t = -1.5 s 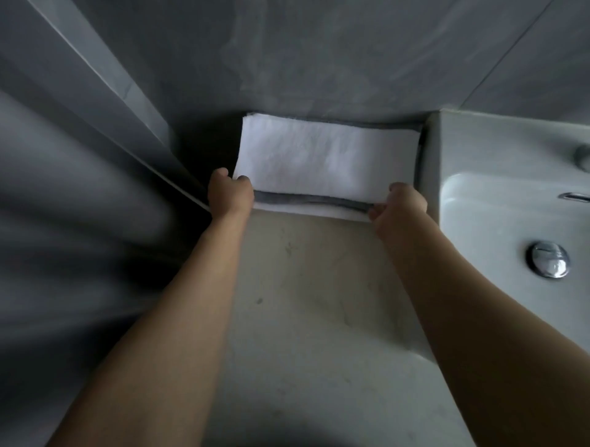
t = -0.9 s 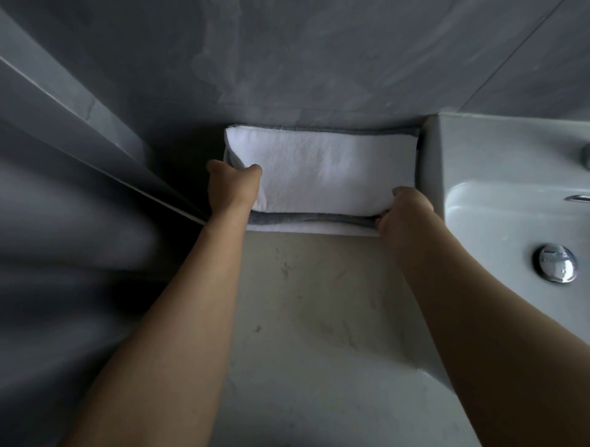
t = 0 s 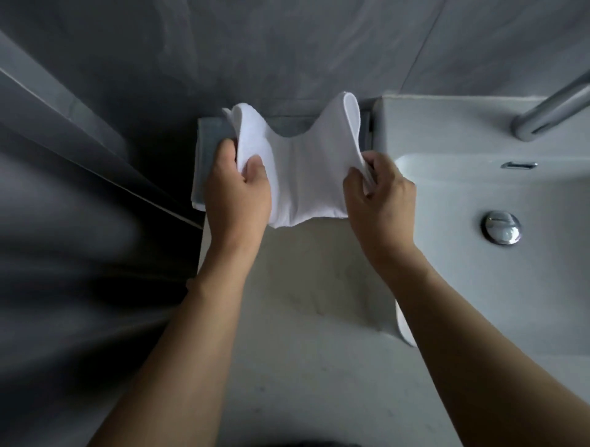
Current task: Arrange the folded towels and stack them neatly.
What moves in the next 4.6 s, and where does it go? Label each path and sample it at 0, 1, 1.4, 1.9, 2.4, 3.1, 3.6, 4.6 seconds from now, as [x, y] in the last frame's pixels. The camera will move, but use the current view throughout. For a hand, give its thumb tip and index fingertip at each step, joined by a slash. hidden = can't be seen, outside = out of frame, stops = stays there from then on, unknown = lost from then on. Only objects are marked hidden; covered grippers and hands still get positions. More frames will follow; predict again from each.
white towel: [300, 175] outside outside outside outside outside stops
left hand: [250, 155]/[248, 149] outside outside outside outside outside outside [265, 244]/[258, 231]
right hand: [360, 174]/[357, 165] outside outside outside outside outside outside [362, 231]/[351, 223]

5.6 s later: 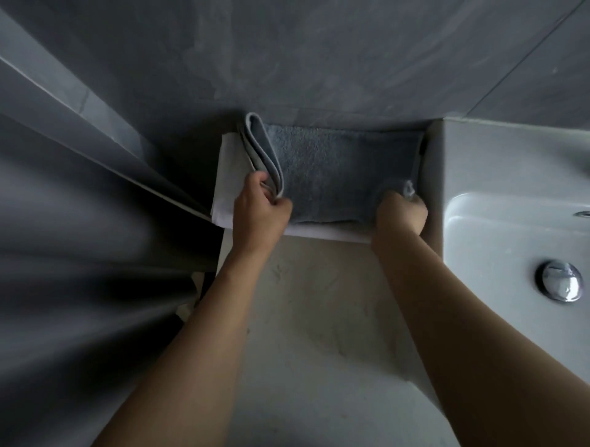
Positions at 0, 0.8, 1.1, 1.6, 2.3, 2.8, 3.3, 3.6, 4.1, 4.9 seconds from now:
gray towel: [332, 175] [314, 178] [379, 256] outside outside outside outside outside stops
left hand: [281, 198]/[268, 176] [264, 188]/[257, 165] [339, 253]/[338, 214] outside outside outside outside outside outside [533, 362]/[513, 327]
right hand: [389, 197]/[386, 190] [381, 179]/[371, 168] [471, 245]/[458, 228] outside outside outside outside outside outside outside

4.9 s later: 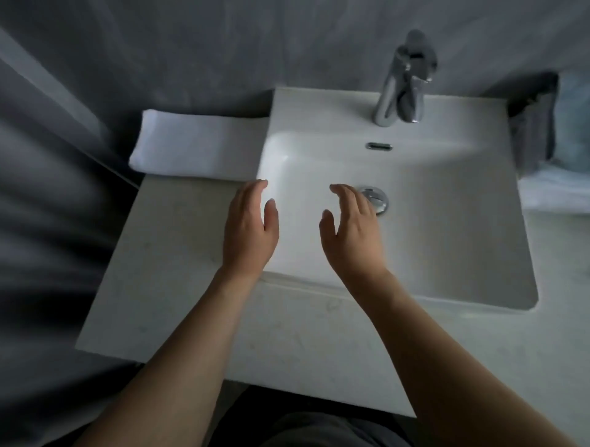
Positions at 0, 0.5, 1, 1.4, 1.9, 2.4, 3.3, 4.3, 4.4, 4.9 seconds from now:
white towel: [203, 146] [203, 146] [212, 146] [210, 149] [201, 145] [207, 200] [478, 243] outside outside outside
left hand: [268, 201]/[261, 183] [140, 175]/[143, 173] [138, 149]/[136, 148] [155, 135]/[145, 140] [147, 129]/[144, 124] [146, 132]/[144, 150] [501, 161]/[477, 180] outside [572, 115]/[568, 117] outside
right hand: [329, 213]/[333, 188] [217, 171]/[214, 167] [243, 159]/[244, 161] [224, 123]/[250, 128] [231, 135]/[225, 129] [219, 152]/[222, 165] [586, 224]/[579, 227] outside outside outside

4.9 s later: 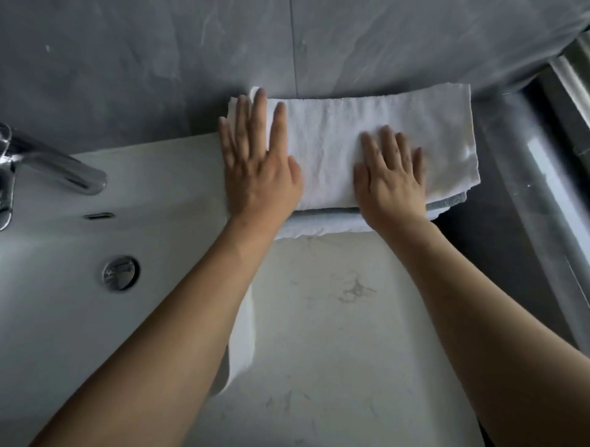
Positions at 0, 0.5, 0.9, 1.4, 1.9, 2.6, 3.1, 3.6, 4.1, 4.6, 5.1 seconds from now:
left hand: [284, 160]/[276, 113] [250, 167]/[227, 132] [226, 221]/[200, 184] [91, 289]/[75, 258] outside outside outside outside outside outside outside
right hand: [361, 163]/[369, 131] [360, 165]/[382, 135] [301, 222]/[310, 186] [162, 294]/[170, 256] outside outside outside outside outside outside outside

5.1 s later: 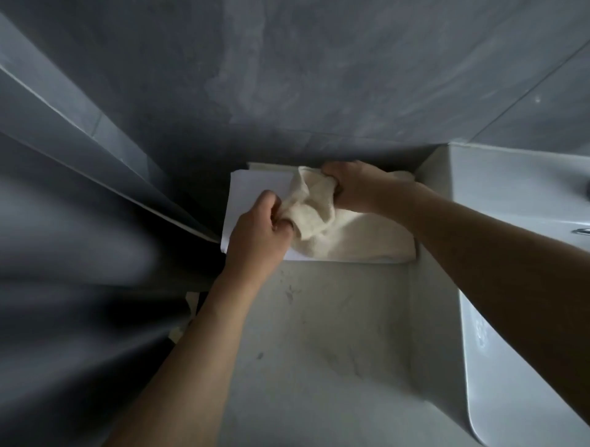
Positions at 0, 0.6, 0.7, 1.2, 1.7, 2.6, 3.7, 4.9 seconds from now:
cream towel: [336, 221] [334, 270] [362, 315] outside outside outside outside outside
left hand: [288, 219]/[280, 217] [226, 231]/[224, 222] [269, 247]/[265, 232] outside outside outside outside [398, 354]/[378, 322]
right hand: [320, 195]/[324, 183] [377, 262]/[390, 249] [398, 306]/[394, 297] outside outside outside outside [517, 363]/[505, 319]

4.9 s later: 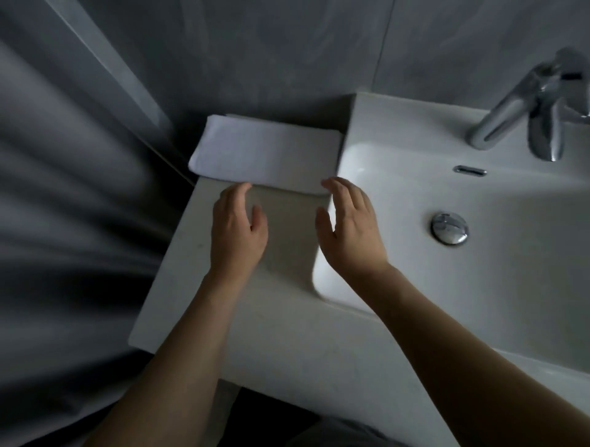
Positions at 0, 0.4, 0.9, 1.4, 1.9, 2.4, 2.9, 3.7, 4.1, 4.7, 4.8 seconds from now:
white towel: [267, 155] [267, 155] [272, 150] [273, 156] [254, 149] [262, 207] [293, 212] outside outside outside outside
left hand: [255, 206]/[247, 185] [196, 169]/[192, 169] [220, 154]/[213, 148] [232, 164]/[228, 152] [207, 142]/[211, 135] [237, 205]/[222, 207] [264, 170]/[270, 167] outside outside outside outside
right hand: [323, 211]/[325, 185] [288, 178]/[286, 180] [310, 179]/[309, 178] [300, 150]/[305, 146] [298, 130]/[291, 124] [302, 189]/[297, 170] [329, 185]/[332, 190] outside outside outside outside

